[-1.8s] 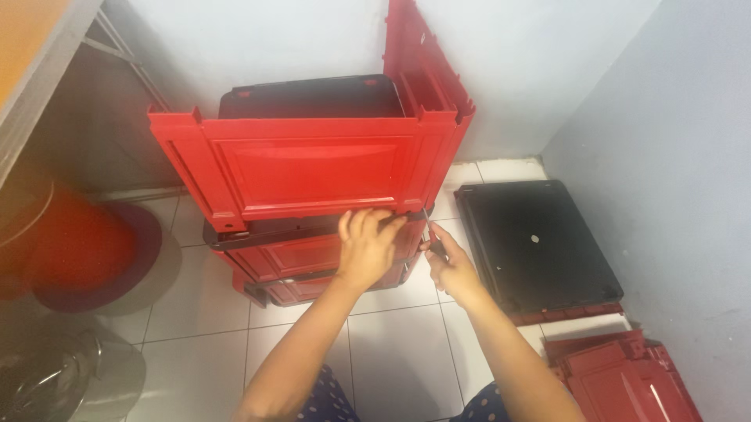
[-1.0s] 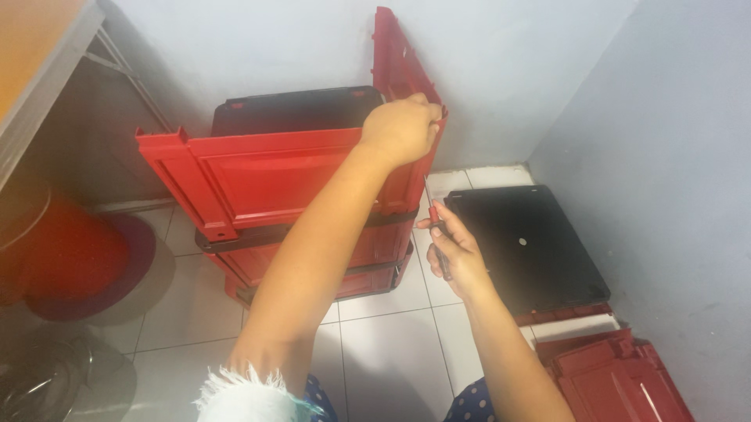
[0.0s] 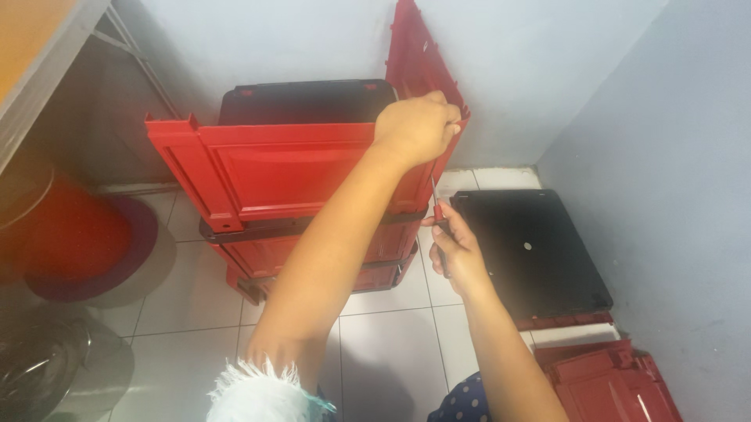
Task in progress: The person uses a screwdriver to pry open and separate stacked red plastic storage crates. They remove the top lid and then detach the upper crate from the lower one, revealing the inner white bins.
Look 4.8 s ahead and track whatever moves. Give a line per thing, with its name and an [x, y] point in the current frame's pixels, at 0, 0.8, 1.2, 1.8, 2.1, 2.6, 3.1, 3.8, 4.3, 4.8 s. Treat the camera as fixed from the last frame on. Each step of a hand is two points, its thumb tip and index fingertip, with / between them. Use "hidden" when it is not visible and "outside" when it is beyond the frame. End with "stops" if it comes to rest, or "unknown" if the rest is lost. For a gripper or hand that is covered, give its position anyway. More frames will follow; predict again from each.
red and black screwdriver: [439, 216] [429, 224] [434, 230] [466, 212] [458, 183] [448, 169] [455, 173] [576, 228] [705, 320] outside
wide red plastic back panel: [421, 70] [421, 70] [421, 70] [421, 70] [421, 70] [421, 70] [431, 88] [522, 162] [618, 238] [738, 365]
left hand: [453, 126]/[451, 125] [451, 132]/[446, 131] [451, 131]/[444, 134] [452, 134]/[446, 133] [444, 134]/[438, 135] [439, 138]/[436, 137] [438, 144]/[448, 125] [447, 145]/[462, 116] [515, 252]/[544, 249] [543, 317]/[557, 318]
right hand: [436, 229]/[437, 204] [422, 238]/[431, 203] [430, 245]/[432, 218] [457, 229]/[462, 203] [430, 194]/[454, 169] [422, 183]/[438, 158] [430, 181]/[445, 159] [555, 230]/[555, 224] [688, 318]/[680, 319] outside

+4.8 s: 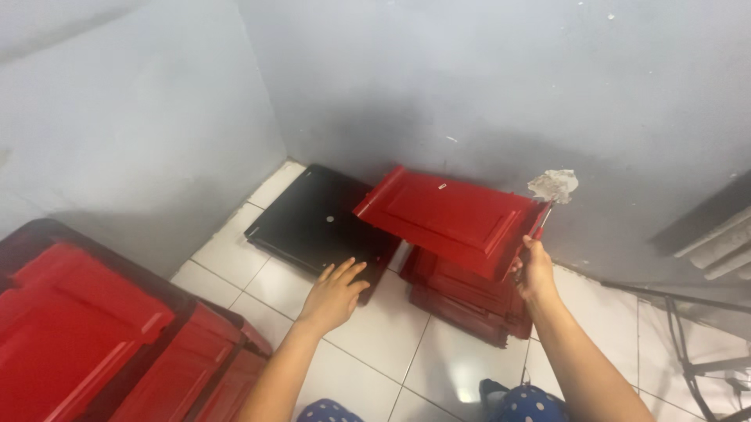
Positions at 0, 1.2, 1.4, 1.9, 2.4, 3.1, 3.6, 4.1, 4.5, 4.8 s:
red and black screwdriver: [537, 234] [575, 296] [549, 286] [389, 281] [199, 362] [168, 379] [168, 364] [205, 347] [186, 328] [189, 335]
wide red plastic back panel: [451, 220] [498, 265] [489, 259] [489, 259] hidden hidden hidden hidden hidden hidden
left hand: [354, 297]/[365, 286] [454, 327]/[459, 317] [453, 327]/[455, 315] [367, 313]/[365, 294] [181, 412]/[154, 387] outside/[81, 418] outside/[96, 407] [124, 414]/[101, 405] [128, 410]/[110, 408] [130, 418]/[108, 420]
right hand: [528, 238]/[524, 247] [563, 295]/[565, 294] [539, 289]/[544, 280] [395, 298]/[383, 280] [230, 370]/[185, 364] [172, 403]/[152, 371] [202, 376]/[153, 368] [225, 358]/[199, 338] [197, 342]/[183, 325] [197, 349]/[185, 335]

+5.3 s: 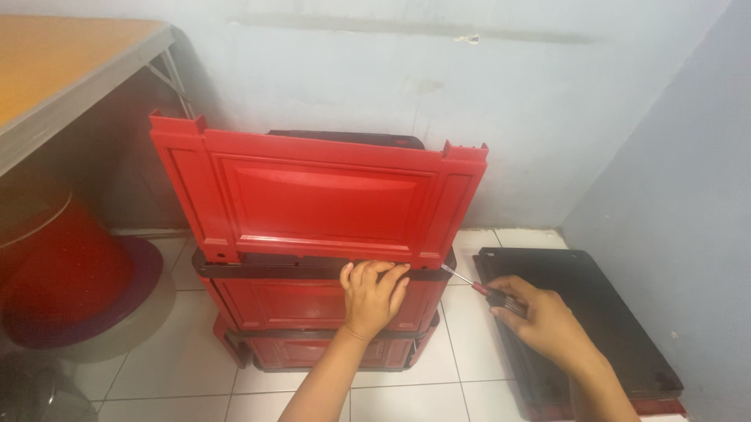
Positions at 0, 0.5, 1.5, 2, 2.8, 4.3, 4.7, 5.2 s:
red and black screwdriver: [483, 291] [484, 275] [485, 286] [469, 282] [467, 283] [481, 277] [483, 290] [475, 281]
red plastic side panel with tabs: [325, 200] [325, 200] [321, 194] [323, 189] [327, 192] [348, 191] stops
left hand: [406, 280]/[405, 267] [405, 280]/[405, 268] [409, 276]/[404, 264] [409, 275]/[403, 260] [409, 278]/[406, 262] [333, 273]/[324, 262] [372, 274]/[373, 260] [356, 255]/[338, 223]
right hand: [495, 310]/[494, 283] [502, 282]/[492, 260] [498, 293]/[486, 278] [481, 300]/[479, 273] [475, 302]/[475, 280] [479, 301]/[488, 283] [487, 311]/[491, 286] [476, 302]/[483, 275]

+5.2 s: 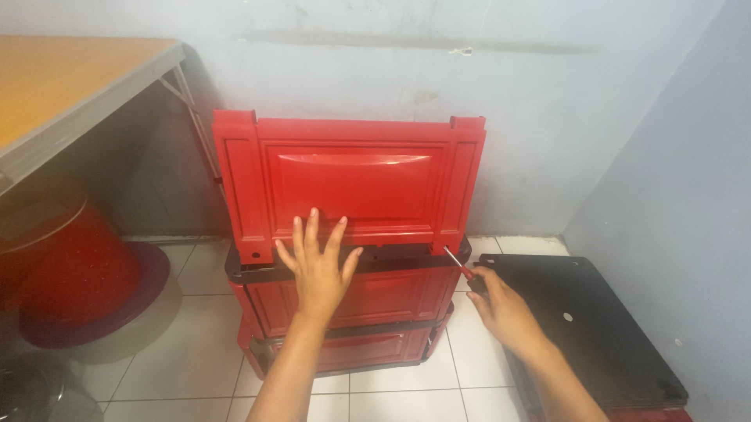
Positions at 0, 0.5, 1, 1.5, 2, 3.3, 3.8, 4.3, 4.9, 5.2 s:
red and black screwdriver: [468, 274] [479, 246] [471, 241] [552, 249] [746, 406] outside outside [589, 386] [482, 283] [482, 282]
red plastic side panel with tabs: [352, 188] [352, 188] [351, 182] [442, 211] [659, 307] outside outside outside hidden hidden
left hand: [358, 250]/[342, 220] [279, 233]/[215, 221] [266, 228]/[219, 208] [349, 242]/[340, 226] [553, 338]/[561, 342] outside outside [496, 357]/[505, 356] [377, 265]/[380, 238] [381, 261]/[378, 235]
right hand: [470, 294]/[475, 269] [463, 264]/[474, 236] [452, 259]/[468, 226] [529, 259]/[545, 237] [725, 421]/[709, 386] outside outside [592, 396]/[587, 373] [482, 303]/[476, 288] [482, 295]/[471, 286]

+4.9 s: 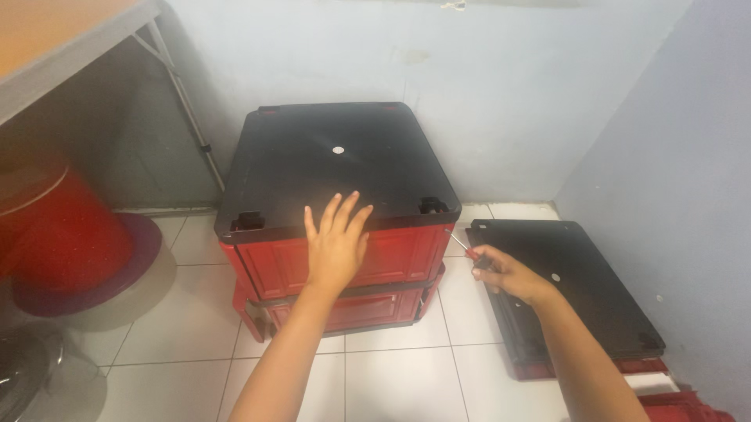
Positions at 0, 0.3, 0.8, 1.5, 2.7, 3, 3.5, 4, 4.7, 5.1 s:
red and black screwdriver: [473, 254] [473, 253] [476, 238] [482, 262] [455, 268] [466, 269] [459, 261] [448, 260] [469, 273] [460, 268]
red drawer cabinet with black top: [337, 223] [337, 223] [337, 223] [350, 224] [390, 209] [399, 207] [399, 214] stops
left hand: [365, 237]/[368, 209] [369, 233]/[366, 206] [374, 229]/[368, 204] [271, 250]/[220, 206] [379, 278]/[346, 226] [406, 301]/[383, 241] [396, 264]/[379, 226] [395, 258]/[379, 222] [369, 261]/[338, 222] [389, 271]/[368, 224]
right hand: [472, 274]/[467, 259] [473, 266]/[462, 257] [472, 254]/[474, 232] [486, 271]/[473, 266] [457, 279]/[443, 269] [462, 276]/[450, 273] [453, 268]/[444, 266] [445, 271]/[437, 269] [465, 288]/[460, 273] [458, 285]/[456, 272]

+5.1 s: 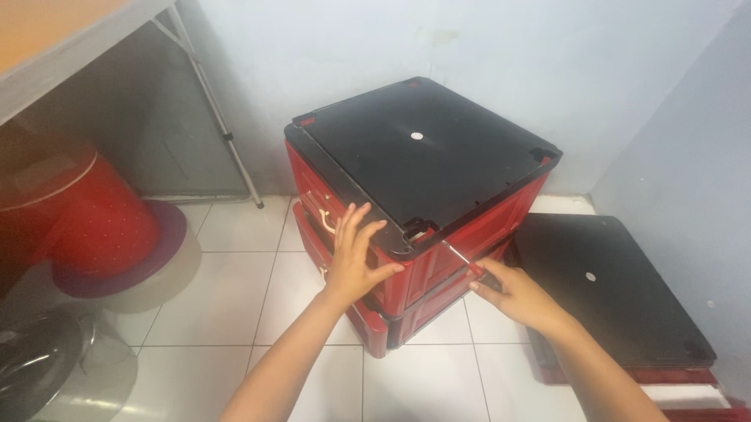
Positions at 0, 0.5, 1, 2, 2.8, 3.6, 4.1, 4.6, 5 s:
red and black screwdriver: [476, 270] [474, 266] [481, 255] [460, 279] [457, 274] [481, 258] [494, 246] [510, 230] [526, 227]
left hand: [402, 271]/[381, 223] [404, 268]/[388, 228] [411, 271]/[387, 230] [407, 268]/[401, 226] [409, 260]/[400, 227] [413, 267]/[404, 231] [427, 262]/[425, 241] [420, 263]/[421, 243] [398, 271]/[402, 252]
right hand: [474, 287]/[473, 274] [473, 277]/[471, 264] [497, 278]/[488, 254] [473, 303]/[457, 274] [464, 298]/[457, 267] [483, 280]/[480, 249] [489, 267]/[492, 244] [502, 249]/[503, 232] [509, 244]/[514, 225]

